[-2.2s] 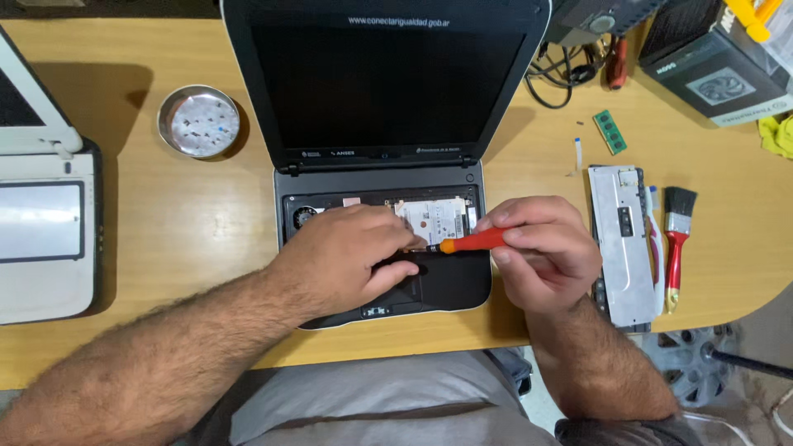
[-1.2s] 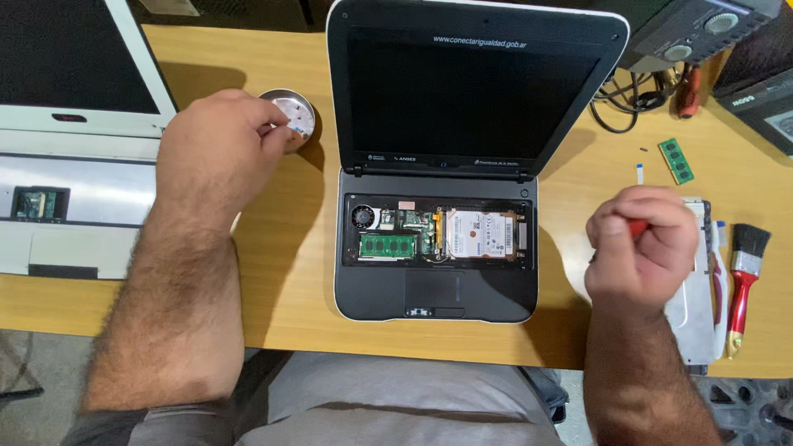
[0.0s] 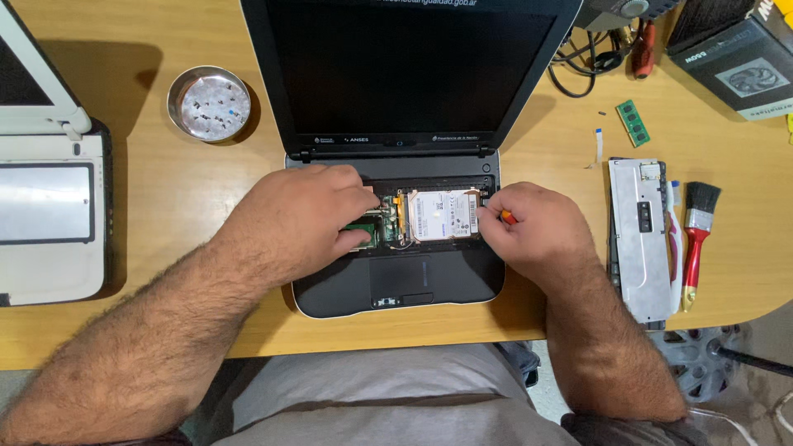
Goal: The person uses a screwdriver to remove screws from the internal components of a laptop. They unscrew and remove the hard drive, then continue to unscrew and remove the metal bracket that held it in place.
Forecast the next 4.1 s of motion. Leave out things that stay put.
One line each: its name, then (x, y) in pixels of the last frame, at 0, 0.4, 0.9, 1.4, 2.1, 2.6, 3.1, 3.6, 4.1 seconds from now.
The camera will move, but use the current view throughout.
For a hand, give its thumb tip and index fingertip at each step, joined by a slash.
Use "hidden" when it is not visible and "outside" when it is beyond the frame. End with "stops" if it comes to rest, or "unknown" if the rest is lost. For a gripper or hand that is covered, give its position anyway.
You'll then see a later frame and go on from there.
red and orange screwdriver: (508, 217) (508, 215) (516, 210) (516, 210) (518, 207) (516, 210) (518, 205) (451, 246) (403, 236)
left hand: (361, 241)/(363, 211) (361, 241)/(370, 209) (363, 237)/(373, 208) (364, 239)/(372, 209) (366, 241)/(373, 210) (380, 232)/(370, 211) (377, 212)/(372, 211) (368, 217)/(361, 218) (357, 244)/(361, 232)
right hand: (486, 213)/(497, 223) (492, 214)/(494, 221) (498, 207)/(504, 221) (493, 208)/(488, 164) (484, 209)/(484, 179) (483, 210)/(484, 178) (487, 203)/(489, 171) (452, 276)/(478, 285) (407, 265)/(403, 264)

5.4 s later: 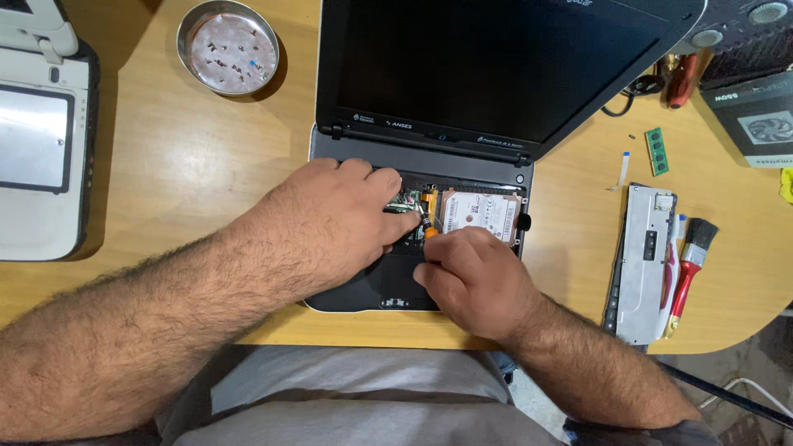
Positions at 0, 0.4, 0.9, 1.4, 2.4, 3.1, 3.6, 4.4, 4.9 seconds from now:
red and orange screwdriver: (432, 234) (531, 226) (527, 175) (539, 176) (725, 244) (654, 185) (657, 186) (774, 302) (736, 297)
laptop hard drive in metal bracket: (478, 216) (478, 216) (477, 218) (489, 219) (675, 202) (572, 199) (573, 197) (689, 287) (661, 283)
left hand: (382, 244)/(400, 226) (387, 236)/(389, 226) (382, 245)/(402, 219) (383, 245)/(402, 219) (379, 243)/(388, 219) (377, 244)/(393, 216) (375, 247)/(392, 217) (372, 244)/(389, 210) (373, 242)/(389, 208)
right hand: (420, 271)/(428, 262) (475, 271)/(484, 260) (474, 253)/(481, 193) (487, 244)/(491, 196) (642, 227)/(736, 189) (550, 215)/(588, 210) (546, 216)/(585, 212) (659, 300)/(703, 303) (635, 294)/(674, 297)

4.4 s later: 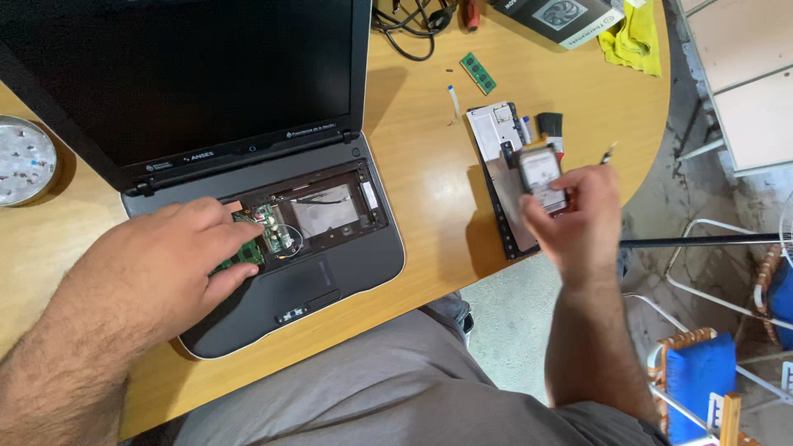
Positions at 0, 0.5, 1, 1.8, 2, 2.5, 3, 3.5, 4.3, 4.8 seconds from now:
red and orange screwdriver: (605, 160) (582, 169) (550, 188) (327, 185) (323, 214) (291, 246) (290, 250) hidden hidden hidden
laptop hard drive in metal bracket: (543, 178) (525, 185) (520, 191) stops
left hand: (247, 275)/(252, 236) (248, 273)/(251, 235) (250, 273)/(252, 238) (249, 263)/(241, 252) (253, 263)/(245, 252) (253, 273)/(248, 257) (250, 278)/(239, 256) (260, 272)/(254, 257) (267, 264)/(254, 259) (265, 270)/(253, 276)
right hand: (531, 200)/(560, 186) (515, 203)/(541, 192) (493, 206)/(538, 170) (329, 194)/(313, 172) (327, 225)/(313, 208) (300, 257)/(283, 237) (294, 264)/(280, 246) (250, 291)/(246, 269) (254, 282)/(242, 280) (263, 259)/(233, 286)

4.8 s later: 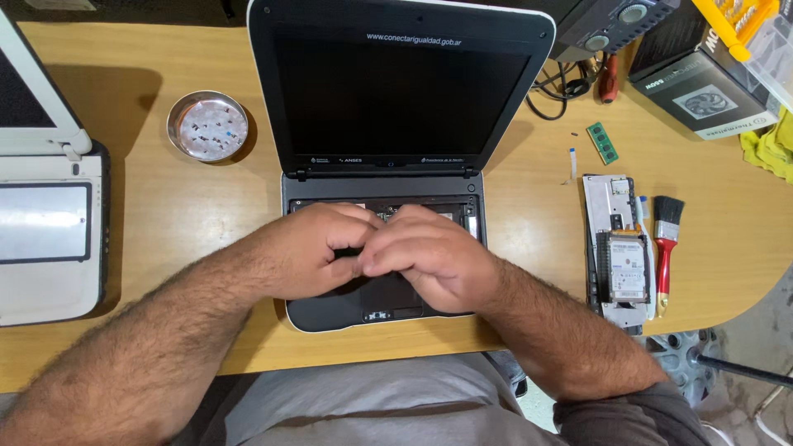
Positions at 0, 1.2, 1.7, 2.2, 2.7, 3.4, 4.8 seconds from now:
red and orange screwdriver: hidden (381, 255) (381, 256) (381, 257) (380, 258) (393, 252) (415, 239)
left hand: (377, 268)/(367, 270) (391, 270)/(375, 247) (383, 267)/(360, 259) (376, 261)/(377, 254) (382, 248)/(372, 244) (352, 239)/(361, 230) (271, 170)/(265, 167)
right hand: (394, 258)/(363, 274) (379, 290)/(370, 274) (393, 263)/(367, 266) (405, 257)/(378, 262) (410, 253)/(380, 256) (408, 251)/(387, 242) (437, 247)/(439, 236)

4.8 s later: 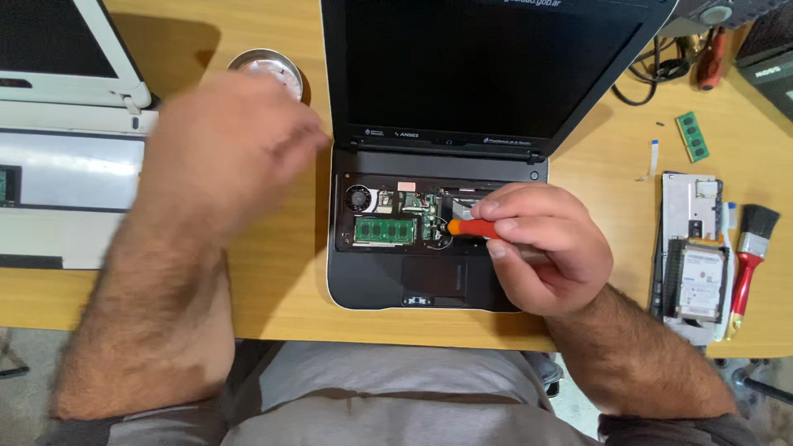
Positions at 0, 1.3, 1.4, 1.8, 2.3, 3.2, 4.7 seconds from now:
red and orange screwdriver: (473, 228) (580, 248) (580, 249) (570, 253) (569, 260) (564, 262) (575, 255)
left hand: (323, 138)/(316, 134) (402, 225)/(401, 215) (403, 227)/(403, 216) (404, 230)/(406, 219) (406, 237)/(406, 228) (411, 238)/(411, 228) (409, 242)/(412, 231)
right hand: (496, 239)/(502, 228) (575, 260)/(586, 253) (573, 261)/(583, 254) (572, 287)/(578, 266) (575, 269)/(574, 259) (580, 275)/(573, 265) (607, 257)/(579, 244)

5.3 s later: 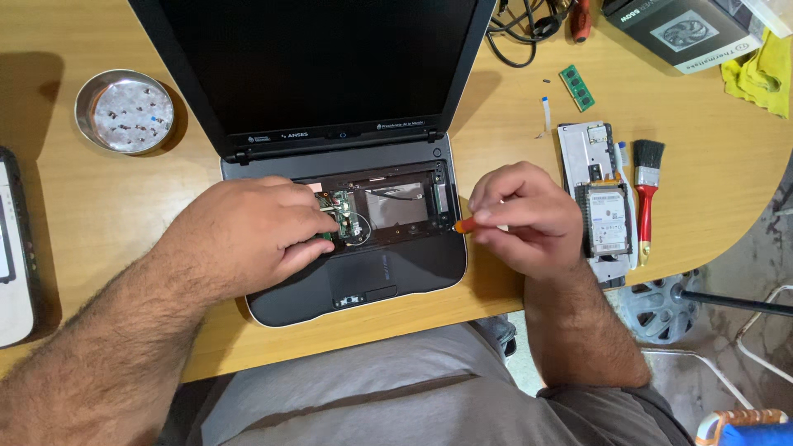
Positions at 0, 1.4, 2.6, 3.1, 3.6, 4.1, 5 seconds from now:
red and orange screwdriver: (472, 225) (474, 225) (420, 241) (406, 236) (422, 215) (434, 205) (483, 154)
left hand: (325, 244)/(328, 232) (325, 243)/(328, 233) (358, 273)/(358, 244) (356, 253)/(357, 250) (147, 117)/(146, 108) (114, 124)/(103, 105) (129, 105)/(124, 100)
right hand: (474, 232)/(474, 217) (498, 230)/(472, 214) (445, 256)/(459, 237) (432, 246)/(449, 227) (439, 218)/(453, 202) (451, 207)/(466, 191) (474, 153)/(495, 137)

